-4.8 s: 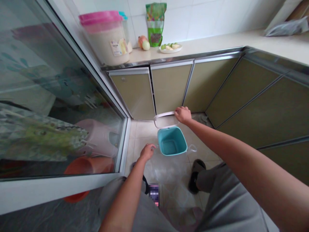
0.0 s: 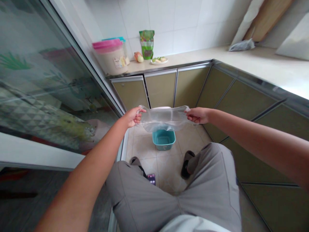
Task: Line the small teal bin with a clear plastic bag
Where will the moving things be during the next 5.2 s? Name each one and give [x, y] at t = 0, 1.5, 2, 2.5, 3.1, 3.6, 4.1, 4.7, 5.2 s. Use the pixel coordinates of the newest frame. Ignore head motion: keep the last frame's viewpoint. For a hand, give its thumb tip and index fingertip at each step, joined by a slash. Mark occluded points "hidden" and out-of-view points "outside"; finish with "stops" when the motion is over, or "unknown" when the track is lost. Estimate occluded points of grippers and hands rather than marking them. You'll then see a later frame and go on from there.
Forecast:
clear plastic bag: [164, 121] [160, 123] [162, 125] [163, 132] [164, 135] stops
left hand: [141, 107]/[144, 111] [150, 120]/[154, 121] [153, 122]/[155, 126] [154, 125]/[158, 124] [153, 141]/[154, 141] [152, 146]/[153, 148] unknown

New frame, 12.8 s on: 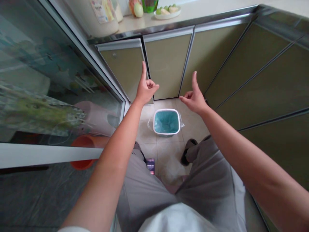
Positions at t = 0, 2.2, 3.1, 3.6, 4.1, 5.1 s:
white hinged bin rim: [167, 122] [163, 109] [165, 100] stops
clear plastic bag: [167, 122] [167, 122] [167, 122] [167, 124] [167, 123] [170, 152]
right hand: [178, 97]/[191, 75] [174, 106]/[172, 107] [177, 88]/[176, 90] [181, 120]/[181, 120] [186, 117]/[185, 116] [209, 130]/[206, 126]

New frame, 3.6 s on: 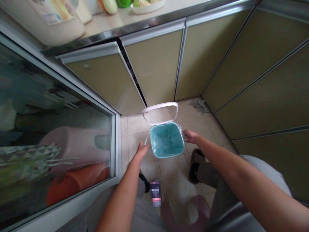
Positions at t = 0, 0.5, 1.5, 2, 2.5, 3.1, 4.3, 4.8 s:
white hinged bin rim: [160, 113] [160, 113] [160, 113] [160, 113] [160, 113] [160, 114] [168, 144] [168, 144]
clear plastic bag: [167, 140] [168, 151] [181, 203] [171, 176] [169, 164] [169, 161] stops
right hand: [183, 132]/[183, 133] [194, 143]/[191, 138] [240, 178]/[230, 165] unknown

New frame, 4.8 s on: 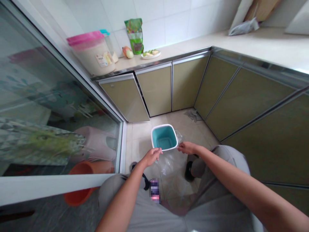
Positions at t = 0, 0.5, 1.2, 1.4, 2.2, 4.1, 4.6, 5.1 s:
white hinged bin rim: [164, 137] [164, 137] [164, 137] [163, 136] [158, 126] [158, 116] stops
clear plastic bag: [168, 160] [168, 160] [168, 160] [168, 160] [168, 160] [166, 164] [167, 152] [167, 139]
left hand: [162, 146]/[162, 152] [113, 110]/[133, 120] [145, 123]/[144, 126] [149, 147]/[149, 147] [151, 149]/[151, 148] [150, 158]/[144, 159] unknown
right hand: [177, 146]/[181, 151] [204, 92]/[195, 115] [171, 122]/[175, 127] [174, 147]/[173, 146] [169, 125]/[168, 125] [186, 150]/[189, 154] unknown

